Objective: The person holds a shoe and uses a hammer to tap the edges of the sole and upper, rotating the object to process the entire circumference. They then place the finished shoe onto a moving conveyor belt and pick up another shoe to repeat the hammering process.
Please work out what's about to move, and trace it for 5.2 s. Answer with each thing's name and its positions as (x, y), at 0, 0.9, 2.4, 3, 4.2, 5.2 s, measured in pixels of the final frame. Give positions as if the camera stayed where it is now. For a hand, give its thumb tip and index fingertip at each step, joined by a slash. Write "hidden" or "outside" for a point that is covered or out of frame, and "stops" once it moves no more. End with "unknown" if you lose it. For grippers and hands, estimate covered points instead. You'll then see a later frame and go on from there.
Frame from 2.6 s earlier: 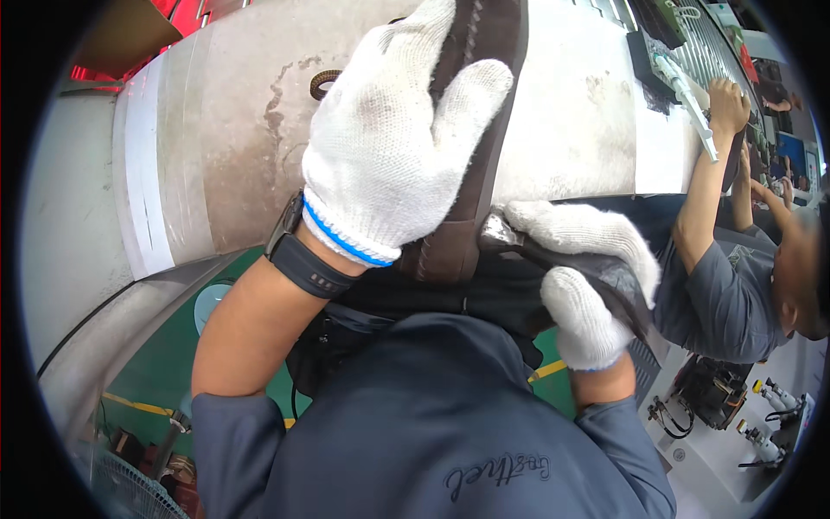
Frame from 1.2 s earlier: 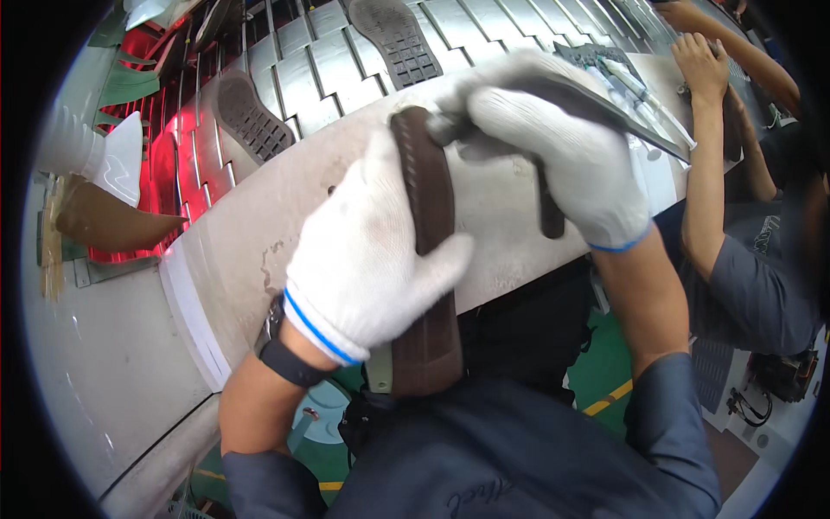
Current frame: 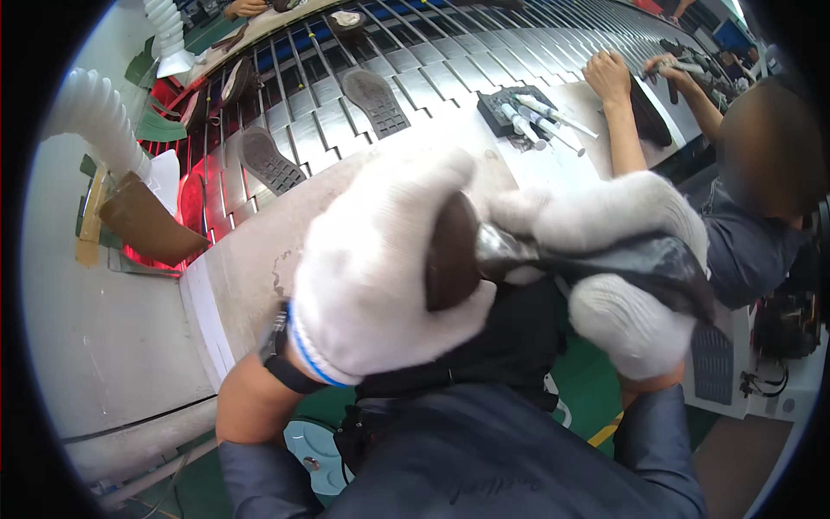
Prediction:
brown moccasin shoe with sole: (451, 253) (401, 291) (385, 293) (367, 298) (338, 285) (318, 289)
cobbler's hammer: (603, 259) (530, 300) (501, 272) (497, 303) (411, 245) (338, 194)
left hand: (459, 281)/(452, 163) (403, 330)/(400, 242) (414, 350)/(408, 259) (405, 359)/(390, 275) (376, 344)/(314, 230) (363, 357)/(290, 243)
right hand: (625, 324)/(574, 180) (520, 297)/(503, 282) (483, 292)/(466, 279) (462, 329)/(445, 307) (383, 290)/(385, 254) (316, 241)/(315, 216)

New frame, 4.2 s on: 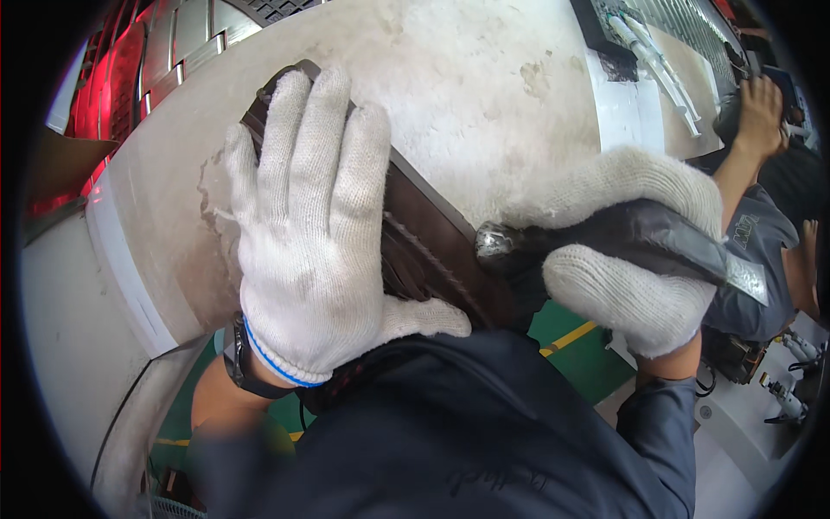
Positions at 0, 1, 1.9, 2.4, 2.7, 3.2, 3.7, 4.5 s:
brown moccasin shoe with sole: (396, 214) (349, 216) (313, 205) (304, 206) (302, 205) (295, 205) (203, 272) (309, 400)
cobbler's hammer: (629, 236) (512, 55) (367, 24) (293, 9) outside outside (479, 138) hidden
left hand: (434, 305)/(369, 102) (409, 322)/(306, 123) (354, 213)/(226, 83) (363, 213)/(223, 82) (362, 218)/(225, 84) (359, 216)/(221, 83) (326, 329)/(87, 138) unknown
right hand: (545, 288)/(548, 209) (391, 134)/(387, 73) (270, 151)/(271, 111) (254, 126)/(265, 76) (201, 99)/(205, 68) (199, 80)/(199, 69) (439, 121)/(361, 98) unknown

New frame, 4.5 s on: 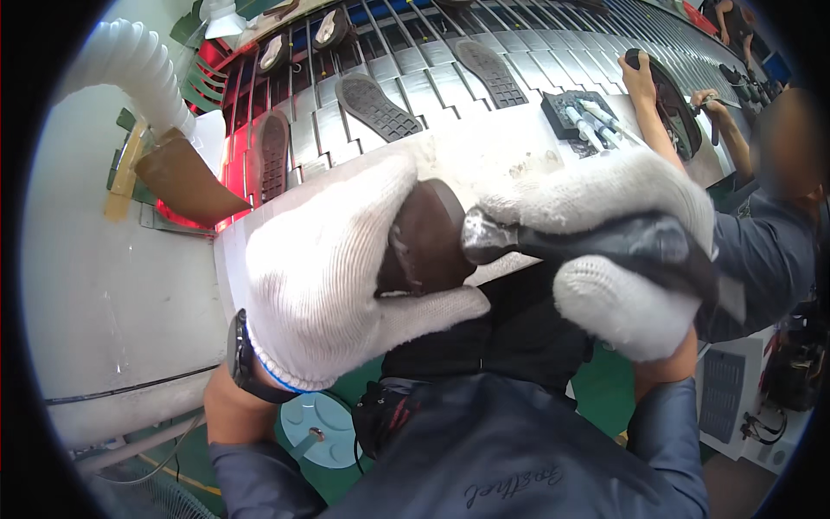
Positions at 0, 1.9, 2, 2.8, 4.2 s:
brown moccasin shoe with sole: (425, 240) (440, 323) (443, 329) (485, 359) (475, 370)
cobbler's hammer: (610, 244) (487, 230) stops
left hand: (454, 304)/(416, 161) (444, 343)/(438, 252) (454, 358)/(445, 269) (465, 343)/(469, 319) (472, 397)/(432, 314)
right hand: (555, 333)/(529, 191) (462, 397)/(437, 314) (463, 398)/(436, 315) (519, 406)/(526, 344) (513, 391)/(518, 341)

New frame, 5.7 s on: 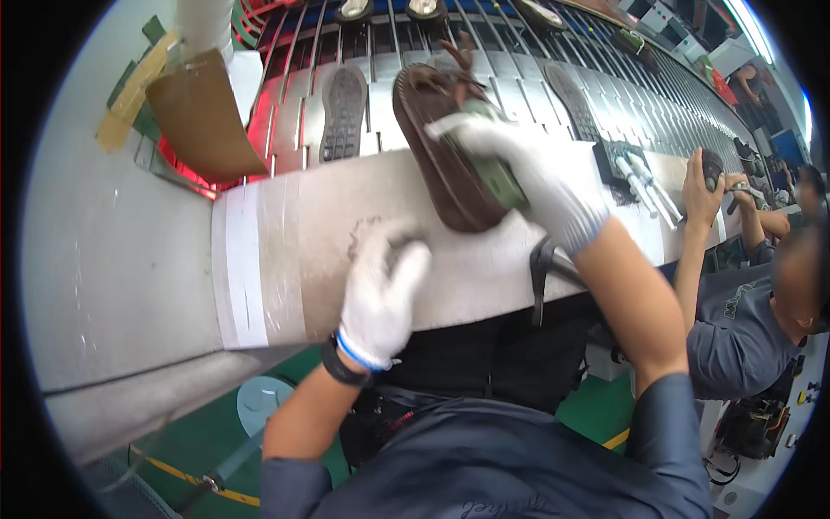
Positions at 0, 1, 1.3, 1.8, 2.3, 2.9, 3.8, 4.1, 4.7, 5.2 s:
brown moccasin shoe with sole: (454, 149) (415, 81) stops
brown moccasin upper on green last: (538, 13) (538, 13) (538, 13) (548, 11) (347, 263) (367, 274) (343, 296) (368, 264) (346, 254) (363, 274)
dark rubber sole: (571, 101) (548, 24) outside outside (445, 277) (474, 278) (498, 271) (507, 339) (418, 310) (410, 356)
left hand: (421, 251)/(420, 231) (480, 240)/(481, 209) (480, 244)/(482, 207) (472, 237)/(473, 206) (430, 341)/(445, 314) (403, 358)/(432, 342) (379, 309)/(385, 253) (357, 205)/(350, 94) (460, 412)/(430, 155) (478, 413)/(469, 194)
right hand: (463, 138)/(447, 143) (566, 66)/(582, 55) (547, 17)/(568, 9) (549, 32)/(577, 29) (435, 264)/(414, 278) (531, 197)/(460, 199) (527, 203)/(473, 189) (514, 338)/(480, 278) (426, 360)/(405, 326) (434, 360)/(413, 330)

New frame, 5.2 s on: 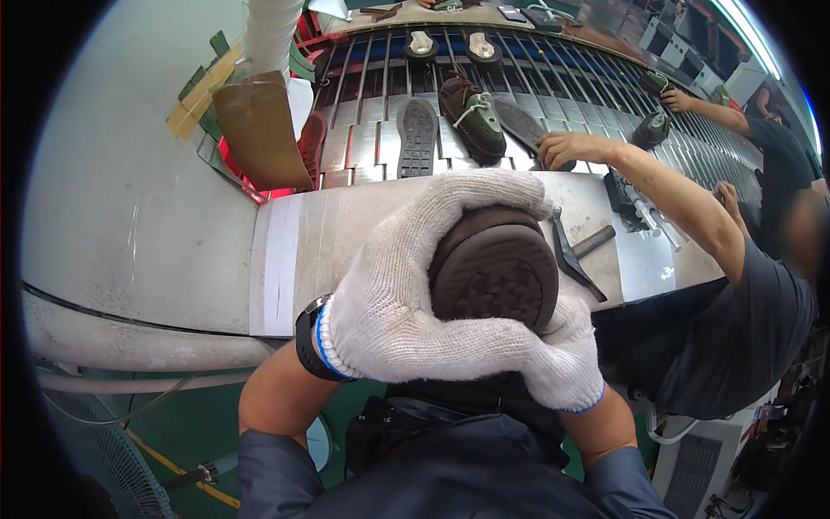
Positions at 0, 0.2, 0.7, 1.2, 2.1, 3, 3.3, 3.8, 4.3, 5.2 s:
brown moccasin upper on green last: (467, 227) (470, 224) (477, 239) (479, 227) (488, 235) (435, 229) (423, 272) (414, 287) (383, 284) (391, 294)
dark rubber sole: (495, 279) (497, 277) (512, 298) (535, 241) (543, 234) (474, 292) (423, 327) (401, 335) (375, 325) (394, 331)
left hand: (532, 348)/(529, 191) (531, 362)/(521, 189) (514, 262)/(524, 204) (487, 133)/(525, 124) (497, 154)/(528, 114) (439, 273)/(465, 179) (374, 316)/(403, 228) (371, 288)/(358, 252) (351, 285)/(320, 251) (395, 323)/(336, 284)
right hand: (489, 330)/(473, 308) (485, 329)/(470, 307) (489, 340)/(471, 317) (551, 241)/(514, 219) (556, 232)/(529, 193) (504, 315)/(503, 301) (456, 349)/(461, 326) (424, 360)/(430, 336) (407, 343)/(421, 327) (416, 331)/(433, 320)

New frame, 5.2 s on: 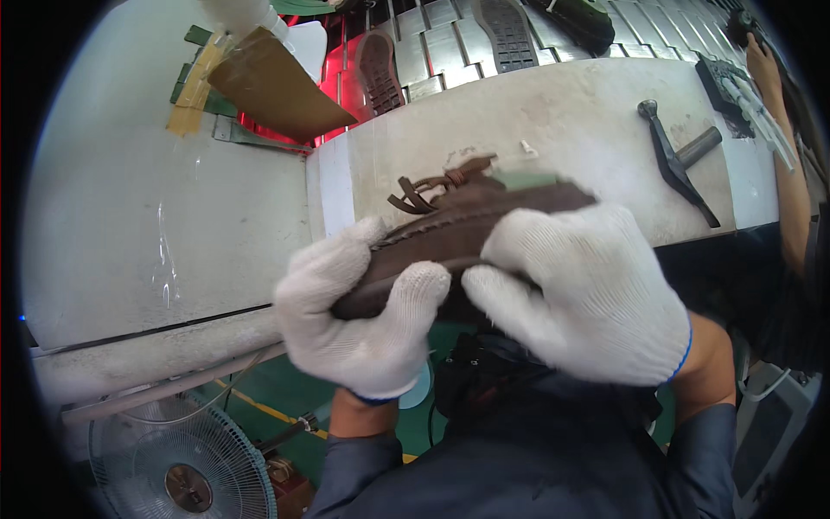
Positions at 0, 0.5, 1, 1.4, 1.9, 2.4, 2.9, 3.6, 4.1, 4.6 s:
brown moccasin upper on green last: (454, 234) (521, 195) (527, 187) (534, 200) (464, 152) (470, 200) (471, 200) (473, 199) (516, 213) (526, 218)
dark rubber sole: (456, 288) (519, 254) (531, 241) (536, 243) (537, 207) (507, 213) (501, 207) (495, 202) (560, 191) (566, 201)
left hand: (458, 276)/(371, 242) (482, 255)/(473, 222) (494, 241)/(473, 235) (563, 135)/(538, 102) (518, 167)/(485, 106) (523, 297)/(466, 134) (530, 307)/(465, 133) (531, 302)/(464, 131) (484, 73)/(509, 85) (491, 99)/(503, 89)
right hand: (487, 283)/(509, 266) (579, 255)/(582, 228) (572, 241)/(583, 217) (645, 228)/(649, 205) (530, 203)/(576, 107) (517, 272)/(511, 199) (512, 272)/(501, 201) (518, 250)/(489, 182) (536, 201)/(516, 111) (550, 219)/(537, 136)

